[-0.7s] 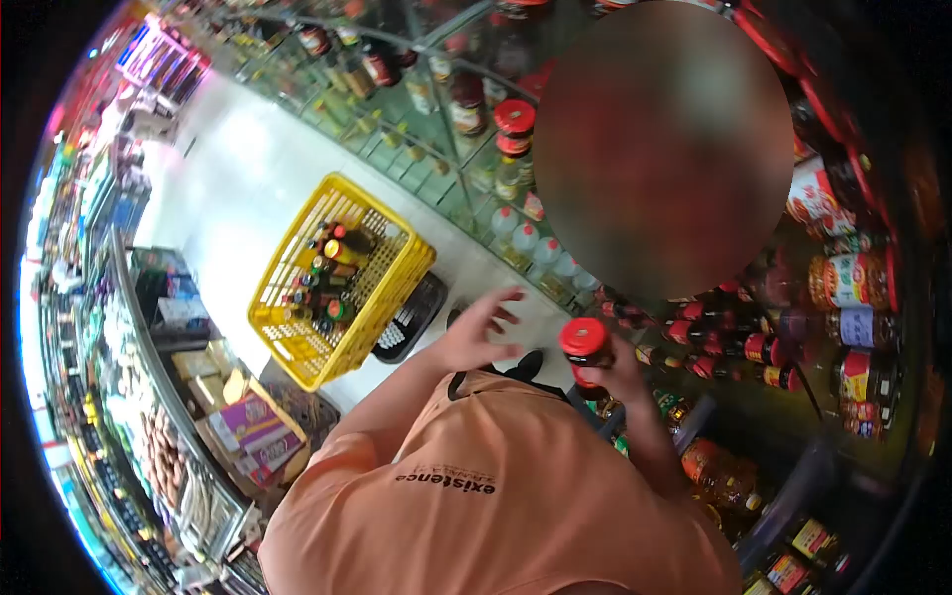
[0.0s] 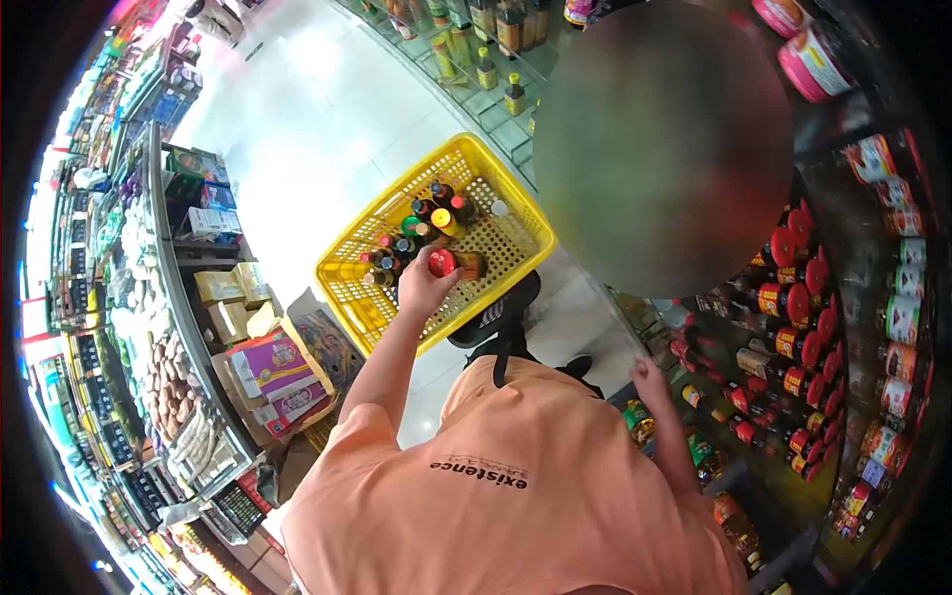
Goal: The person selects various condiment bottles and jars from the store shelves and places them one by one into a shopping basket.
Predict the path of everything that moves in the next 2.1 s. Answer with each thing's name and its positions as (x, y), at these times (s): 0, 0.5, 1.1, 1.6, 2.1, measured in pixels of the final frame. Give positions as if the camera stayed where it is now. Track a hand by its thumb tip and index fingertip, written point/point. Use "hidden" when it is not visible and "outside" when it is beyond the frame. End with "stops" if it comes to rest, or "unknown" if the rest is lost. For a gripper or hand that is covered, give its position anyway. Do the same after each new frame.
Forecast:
small sauce jar with red lid: (454, 265) (436, 255) (447, 249) (469, 282) (505, 336)
left hand: (462, 274)/(440, 253) (439, 265)/(433, 253) (447, 270)/(446, 248) (503, 255)/(499, 242) (574, 359)/(571, 346)
right hand: (631, 372)/(638, 360) (608, 416)/(613, 411) (608, 412)/(612, 406) (828, 467)/(836, 473) unknown

